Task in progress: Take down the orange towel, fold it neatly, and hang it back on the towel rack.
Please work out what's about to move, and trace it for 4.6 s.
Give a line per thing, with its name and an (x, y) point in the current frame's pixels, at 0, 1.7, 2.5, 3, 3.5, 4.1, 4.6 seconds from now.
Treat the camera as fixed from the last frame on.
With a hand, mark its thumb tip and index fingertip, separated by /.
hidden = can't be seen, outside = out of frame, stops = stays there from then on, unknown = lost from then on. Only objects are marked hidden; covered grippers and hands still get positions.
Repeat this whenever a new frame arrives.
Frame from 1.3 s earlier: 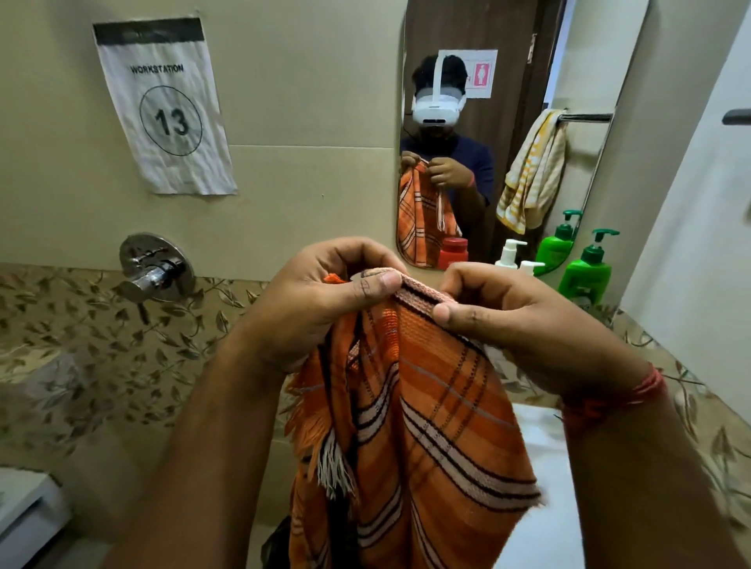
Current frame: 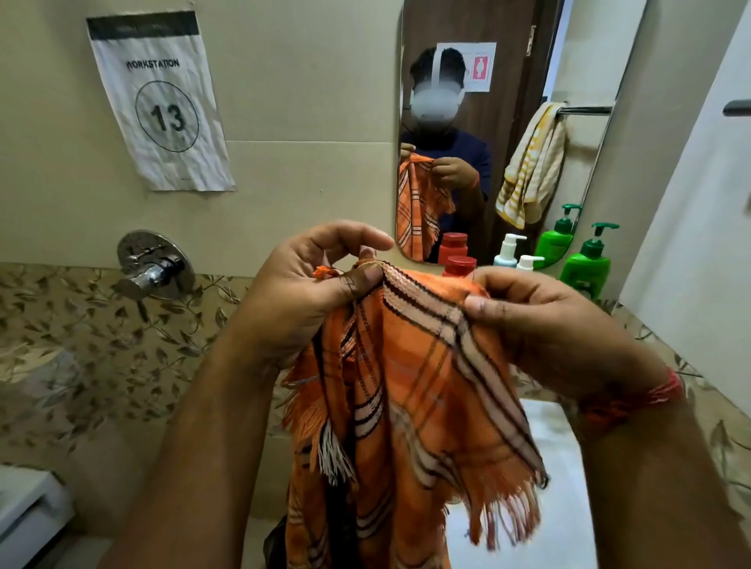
orange plaid towel: (399, 422) (414, 477) (406, 431) (382, 429) (372, 457) (379, 446) (393, 425)
left hand: (381, 274)/(394, 247) (359, 212)/(367, 214) (342, 229)/(353, 248) (377, 242)/(391, 259) (377, 262)/(402, 267) (372, 273)/(402, 283) (396, 293)/(404, 274)
right hand: (466, 306)/(450, 310) (451, 230)/(480, 187) (425, 248)/(425, 253) (425, 262)/(395, 275) (392, 283)/(380, 266) (384, 279)/(404, 298) (381, 272)/(388, 280)

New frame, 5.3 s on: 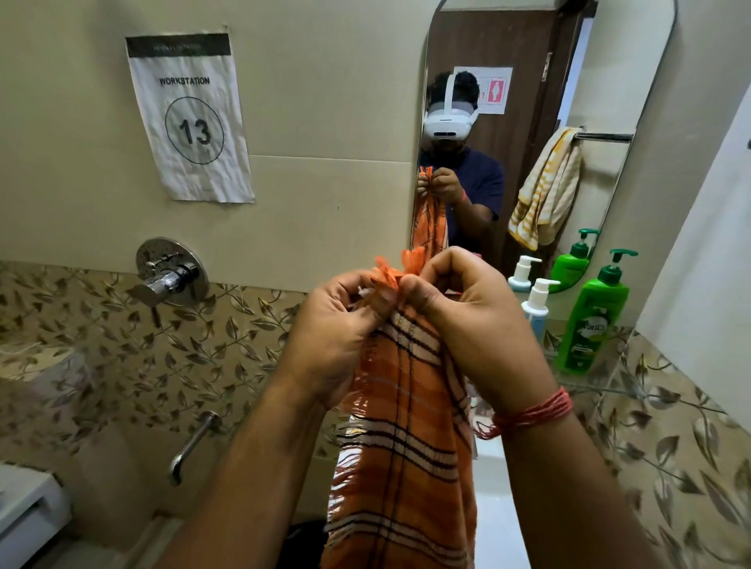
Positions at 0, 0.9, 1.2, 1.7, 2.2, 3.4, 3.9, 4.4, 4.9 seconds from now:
orange plaid towel: (405, 434) (348, 434) (345, 455) (337, 444) (344, 411) (371, 427) (351, 429) (361, 446) (353, 466)
left hand: (395, 288)/(406, 279) (358, 247)/(378, 244) (384, 260)/(396, 262) (367, 216)/(380, 204) (299, 214)/(321, 197) (280, 226)/(305, 198) (234, 207)/(247, 169) (222, 210)/(228, 197) (224, 218)/(225, 198)
right hand: (400, 282)/(419, 291) (384, 322)/(372, 318) (370, 335)/(365, 334) (344, 402)/(331, 400) (438, 335)/(398, 358) (398, 397)/(383, 396) (424, 426)/(413, 445) (447, 408)/(437, 414) (442, 479)/(430, 470)

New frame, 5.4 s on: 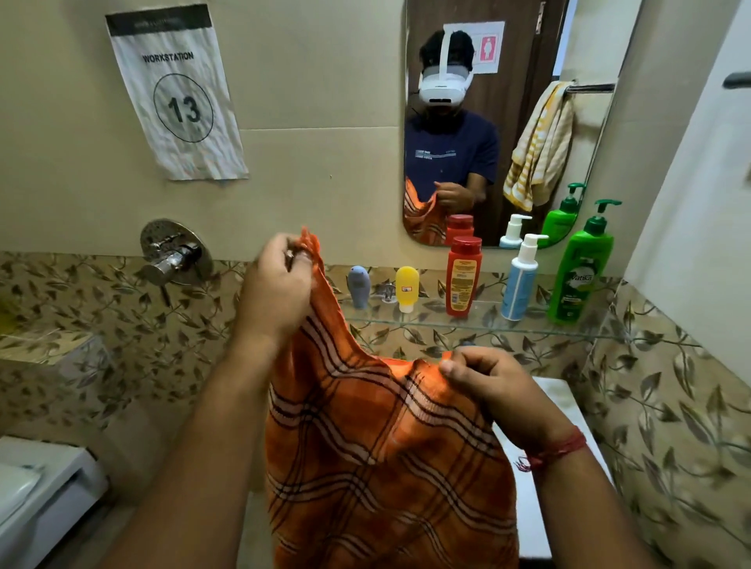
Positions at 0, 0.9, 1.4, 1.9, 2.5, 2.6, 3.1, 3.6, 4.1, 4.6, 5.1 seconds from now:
orange plaid towel: (381, 452) (452, 516) (428, 460) (359, 456) (344, 425) (344, 419) (350, 406) (359, 409) (420, 435) (405, 409) (393, 394)
left hand: (303, 249)/(311, 254) (474, 382)/(480, 363) (276, 253)/(279, 251) (279, 168)/(282, 161) (322, 121)/(320, 131) (324, 134)/(322, 142) (281, 129)/(282, 138) (244, 154)/(245, 170) (423, 323)/(421, 313) (350, 271)/(361, 267) (303, 266)/(317, 259)
right hand: (435, 360)/(456, 387) (480, 348)/(477, 378) (510, 372)/(525, 395) (433, 471)/(428, 443) (378, 440)/(379, 452) (384, 438)/(388, 455) (422, 415)/(410, 428) (455, 383)/(444, 388) (415, 307)/(407, 321) (456, 352)/(448, 362) (491, 331)/(484, 351)

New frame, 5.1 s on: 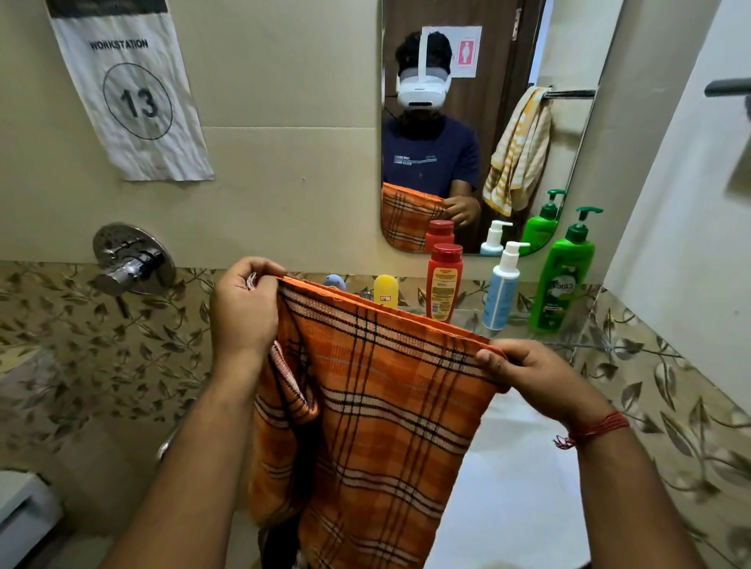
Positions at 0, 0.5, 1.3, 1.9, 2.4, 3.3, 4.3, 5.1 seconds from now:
orange plaid towel: (370, 422) (375, 426) (404, 504) (362, 513) (442, 508) (407, 497) (394, 457) (398, 435)
left hand: (269, 280)/(285, 273) (265, 284)/(281, 280) (322, 240)/(372, 256) (414, 325)/(399, 297) (395, 366)/(395, 350) (412, 325)/(415, 311) (384, 330)/(383, 300) (387, 304)/(393, 295)
right hand: (475, 350)/(468, 371) (514, 338)/(508, 339) (442, 328)/(420, 349) (407, 341)/(406, 361) (452, 355)/(445, 376) (439, 334)/(421, 338) (393, 340)/(394, 325) (403, 339)/(418, 320)

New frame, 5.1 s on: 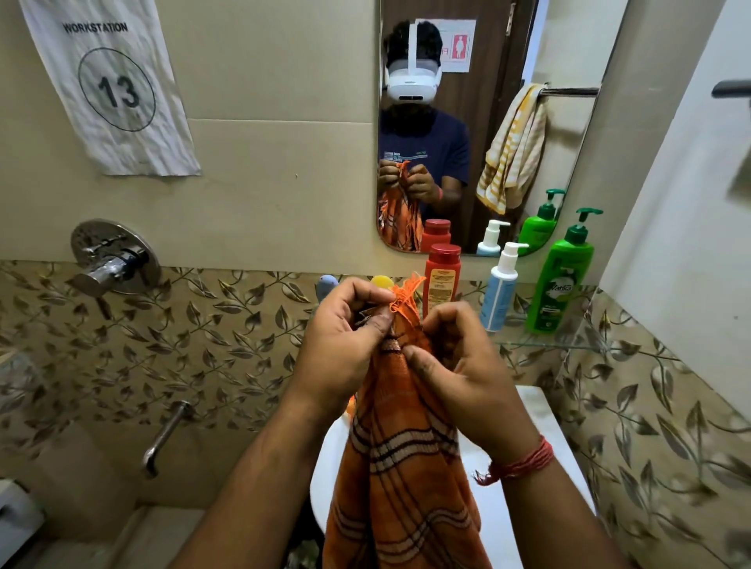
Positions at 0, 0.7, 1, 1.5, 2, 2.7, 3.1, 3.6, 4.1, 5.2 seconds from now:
orange plaid towel: (401, 452) (357, 431) (354, 420) (409, 472) (449, 503) (478, 547) (462, 522) (446, 496) (429, 491) (448, 514)
left hand: (388, 311)/(395, 303) (310, 274)/(307, 256) (255, 270)/(242, 246) (215, 292)/(199, 270) (257, 297)/(246, 287) (217, 305)/(209, 276) (219, 313)/(208, 289) (248, 303)/(243, 278) (257, 336)/(296, 322) (458, 362)/(470, 346)
right hand: (405, 349)/(422, 329) (392, 426)/(385, 400) (456, 424)/(459, 427) (594, 341)/(582, 323) (662, 328)/(648, 328) (675, 364)/(667, 354) (663, 358)/(668, 352) (621, 323)/(620, 316) (602, 373)/(587, 389) (448, 343)/(458, 355)

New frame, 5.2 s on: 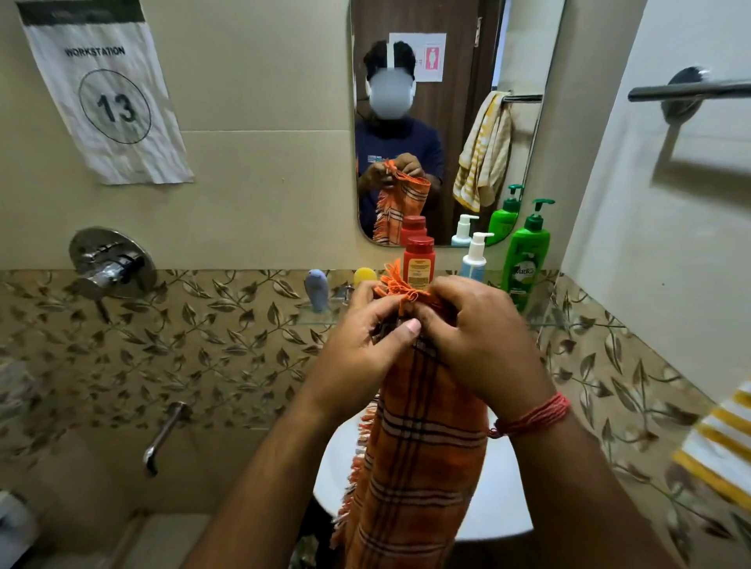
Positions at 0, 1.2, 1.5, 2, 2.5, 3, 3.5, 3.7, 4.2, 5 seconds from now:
orange plaid towel: (417, 434) (411, 418) (423, 410) (424, 369) (435, 351) (428, 348) (424, 350) (432, 365) (419, 343) (416, 343)
left hand: (421, 315)/(431, 304) (331, 284)/(347, 289) (337, 258)/(353, 257) (355, 202)/(367, 193) (404, 284)/(402, 267) (398, 286)/(409, 283) (412, 297)/(406, 261) (394, 279)/(376, 244) (399, 283)/(402, 257) (388, 261)/(385, 253)
right hand: (413, 303)/(422, 313) (463, 331)/(457, 321) (480, 300)/(486, 256) (454, 296)/(449, 262) (485, 244)/(456, 230) (457, 276)/(452, 249) (474, 277)/(493, 234) (471, 273)/(488, 243) (460, 279)/(488, 231) (459, 274)/(489, 230)

